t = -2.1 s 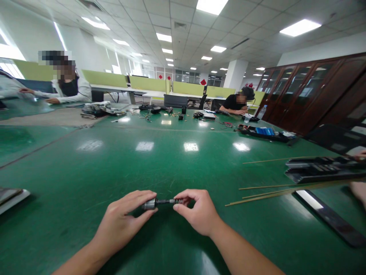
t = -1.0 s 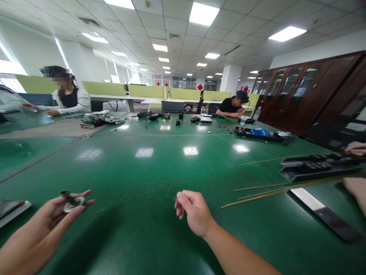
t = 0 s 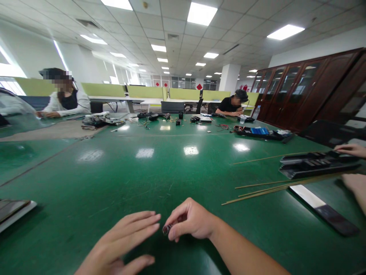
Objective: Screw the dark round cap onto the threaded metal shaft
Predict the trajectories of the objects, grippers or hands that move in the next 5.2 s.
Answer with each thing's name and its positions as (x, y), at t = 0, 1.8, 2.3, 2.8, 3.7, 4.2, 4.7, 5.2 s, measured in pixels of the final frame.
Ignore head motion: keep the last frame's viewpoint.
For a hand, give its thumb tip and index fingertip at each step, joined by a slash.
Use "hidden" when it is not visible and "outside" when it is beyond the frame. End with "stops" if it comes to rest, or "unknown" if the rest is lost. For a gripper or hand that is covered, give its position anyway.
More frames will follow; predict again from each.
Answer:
silver cylindrical part with threaded metal shaft: hidden hidden hidden (126, 214) (158, 214) stops
dark round cap: (166, 229) hidden hidden hidden (171, 210) stops
right hand: (169, 241)/(165, 231) (162, 251)/(157, 235) (162, 255)/(156, 236) (163, 232)/(163, 221) (169, 219)/(166, 208) (168, 218)/(164, 212) stops

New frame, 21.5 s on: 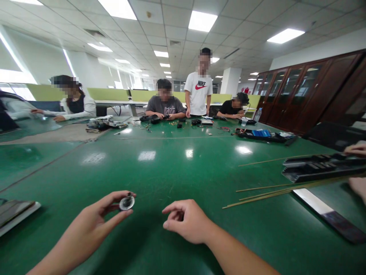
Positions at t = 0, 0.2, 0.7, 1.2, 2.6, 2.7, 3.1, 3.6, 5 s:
silver cylindrical part with threaded metal shaft: (127, 202) (153, 204) (153, 213) (156, 215) (155, 218) stops
left hand: (136, 210)/(139, 193) (152, 213)/(158, 195) (153, 219)/(156, 205) (156, 222)/(159, 207) stops
right hand: (164, 227)/(162, 215) (166, 222)/(164, 209) (166, 219)/(165, 204) (166, 219)/(164, 213) (167, 219)/(164, 216) stops

